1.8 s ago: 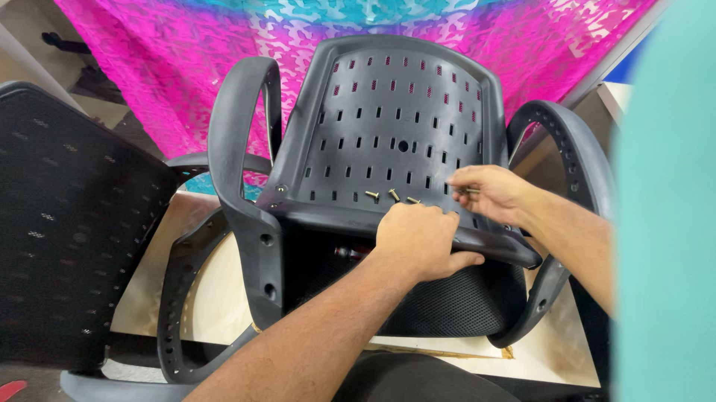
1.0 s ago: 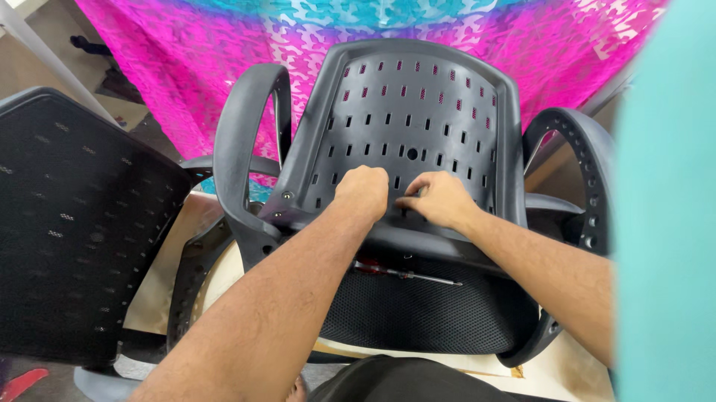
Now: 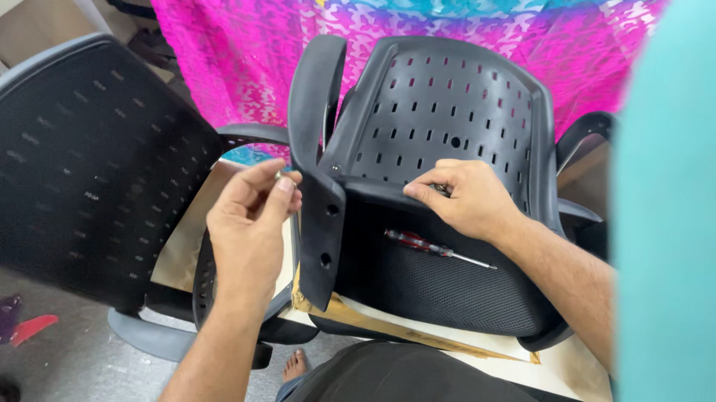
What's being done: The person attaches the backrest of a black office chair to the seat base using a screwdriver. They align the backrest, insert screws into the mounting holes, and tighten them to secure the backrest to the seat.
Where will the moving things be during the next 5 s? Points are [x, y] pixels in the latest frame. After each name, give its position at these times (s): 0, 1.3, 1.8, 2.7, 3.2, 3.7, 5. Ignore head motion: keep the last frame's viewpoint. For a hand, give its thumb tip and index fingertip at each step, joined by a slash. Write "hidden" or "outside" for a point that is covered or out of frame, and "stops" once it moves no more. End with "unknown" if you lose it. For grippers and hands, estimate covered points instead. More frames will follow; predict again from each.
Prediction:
black perforated chair backrest: [447, 128] [446, 128] [451, 125] [457, 124] [461, 127] [465, 131] [445, 126]
single metal screw: [280, 174] [338, 206] [326, 200] hidden hidden hidden hidden
handful of metal screws: [442, 189] [437, 189] hidden hidden hidden [457, 193] [281, 97]
left hand: [287, 180]/[286, 161] [345, 216]/[332, 203] [332, 205]/[319, 203] [322, 206]/[299, 162] [302, 134]/[309, 145] [301, 92]/[330, 110] [244, 44]/[277, 35]
right hand: [411, 192]/[415, 188] [410, 191]/[413, 188] [399, 224]/[405, 193] [393, 222]/[400, 191] [386, 228]/[398, 194] [426, 186]/[427, 189] [417, 139]/[421, 112]

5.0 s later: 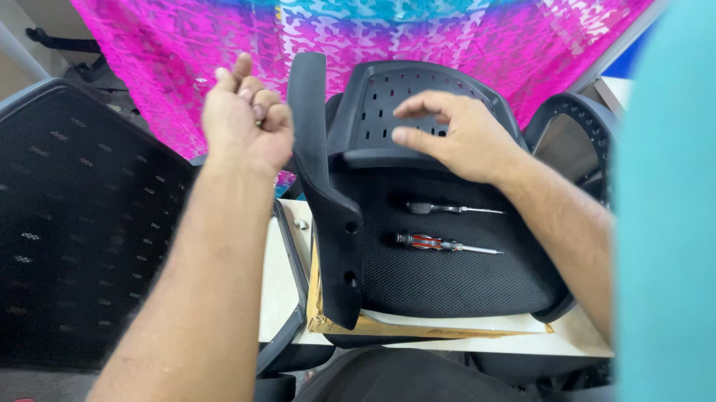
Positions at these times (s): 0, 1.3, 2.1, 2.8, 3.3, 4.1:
red and black screwdriver: [436, 243] [390, 208] [342, 324] [321, 306] [318, 304] [318, 296]
handful of metal screws: [258, 118] hidden hidden hidden hidden [275, 195]
left hand: [216, 73]/[247, 61] [187, 118]/[208, 122] [288, 149]/[281, 159] [300, 155]/[291, 164] [281, 154]/[281, 191] [290, 161]/[286, 192]
right hand: [396, 137]/[394, 113] [371, 220]/[377, 196] [341, 346]/[341, 315] [283, 332]/[312, 297] [281, 326]/[305, 291] [287, 314]/[304, 284]

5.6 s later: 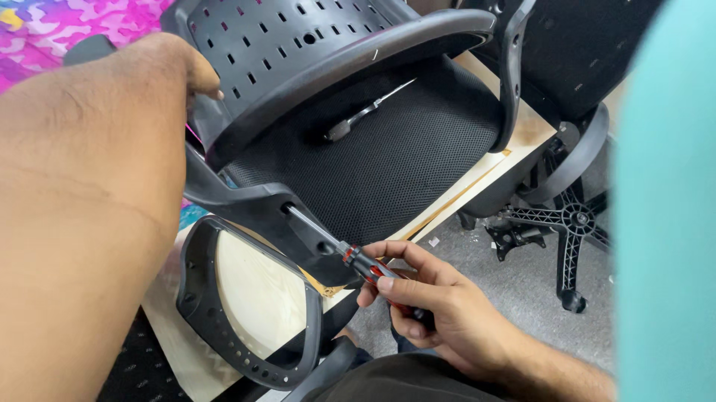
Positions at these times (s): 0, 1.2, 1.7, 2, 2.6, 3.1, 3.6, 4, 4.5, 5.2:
black perforated chair backrest: [302, 50] [289, 51] [289, 52] [276, 52] [290, 66] [322, 82] [313, 104] [325, 113] [330, 124] [332, 142]
red and black screwdriver: [360, 262] [354, 263] [355, 265] [349, 271] [350, 263] [345, 270] [335, 290] [333, 307] [333, 302] [323, 305]
left hand: [199, 120]/[175, 117] [161, 142]/[140, 145] [161, 132]/[142, 136] [170, 117]/[152, 120] [160, 132]/[146, 138] [137, 100]/[134, 111] [113, 97]/[127, 109] [98, 91]/[118, 105] [100, 116]/[141, 103] [211, 161]/[193, 155]
right hand: [385, 280]/[364, 254] [379, 282]/[354, 259] [378, 284]/[354, 262] [375, 290]/[349, 268] [373, 280]/[348, 259] [371, 288]/[350, 266] [353, 320]/[339, 281] [339, 342]/[329, 279] [336, 330]/[323, 276] [326, 329]/[312, 277]

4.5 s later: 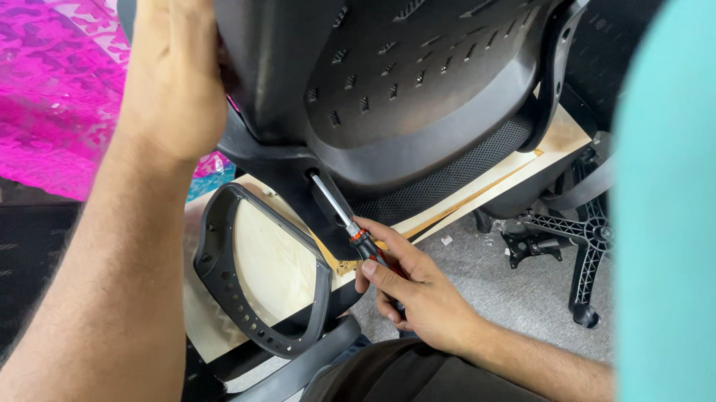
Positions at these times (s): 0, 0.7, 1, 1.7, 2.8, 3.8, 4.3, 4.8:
black perforated chair backrest: [386, 67] [385, 86] [377, 89] [387, 105] [366, 106] [373, 103] stops
red and black screwdriver: [364, 243] [354, 245] [355, 244] [359, 235] [353, 231] [359, 224] [354, 228] [348, 233]
left hand: [193, 21]/[224, 19] [276, 85]/[261, 77] [277, 97]/[263, 90] [284, 95]/[267, 94] [283, 98]/[266, 98] [291, 93]/[266, 95] [289, 89]/[265, 96] [289, 85]/[266, 87]
right hand: [366, 266]/[355, 221] [357, 263]/[344, 221] [346, 269]/[346, 219] [351, 255]/[350, 211] [353, 223]/[331, 239] [377, 215]/[347, 236] [374, 229]/[354, 240] [354, 244]/[348, 241]

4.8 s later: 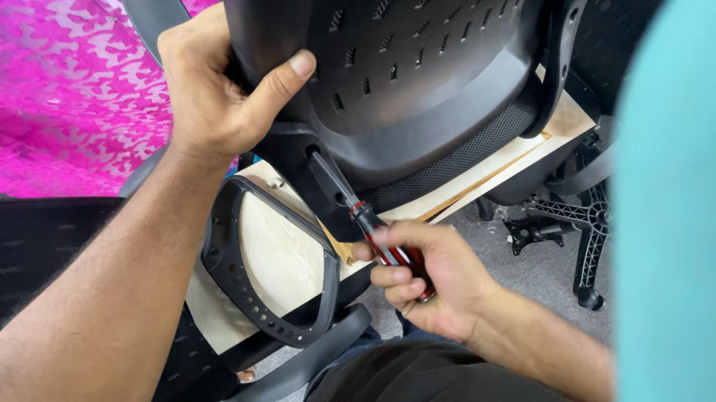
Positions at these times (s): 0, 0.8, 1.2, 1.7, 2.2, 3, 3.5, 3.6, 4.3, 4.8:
black perforated chair backrest: [397, 67] [393, 59] [390, 42] [387, 40] [387, 39] [394, 35] [386, 41] stops
left hand: [299, 56]/[273, 59] [299, 56]/[277, 46] [296, 62]/[273, 56] [291, 59]/[268, 50] [291, 57]/[270, 50] [304, 52]/[278, 52] [293, 61]/[275, 43] [295, 56]/[275, 46] [296, 48]/[273, 43] [300, 49]/[271, 52]
right hand: [376, 233]/[368, 231] [386, 218]/[350, 236] [386, 221]/[371, 227] [382, 236]/[377, 213] [374, 234]/[371, 225] [389, 206]/[355, 231] [380, 216]/[350, 230] [390, 207]/[356, 227] [374, 235]/[369, 226] [374, 229]/[364, 238]

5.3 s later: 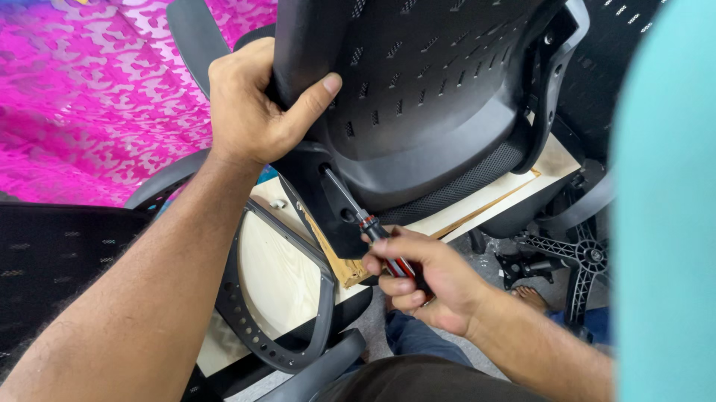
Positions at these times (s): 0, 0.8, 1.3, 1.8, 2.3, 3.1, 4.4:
black perforated chair backrest: [408, 78] [410, 78] [413, 79] [416, 75] [419, 75] [427, 59] [377, 21]
red and black screwdriver: [375, 231] [372, 233] [373, 231] [377, 229] [370, 235] [424, 222] [559, 57]
left hand: [332, 81]/[309, 80] [330, 79]/[307, 78] [329, 83]/[308, 78] [329, 83]/[306, 76] [332, 77]/[308, 69] [328, 48]/[303, 32] [525, 59]/[518, 56]
right hand: [380, 245]/[364, 247] [377, 232]/[356, 246] [380, 233]/[358, 250] [382, 230]/[361, 247] [376, 229]/[352, 241] [435, 211]/[410, 234] [537, 75]/[534, 69]

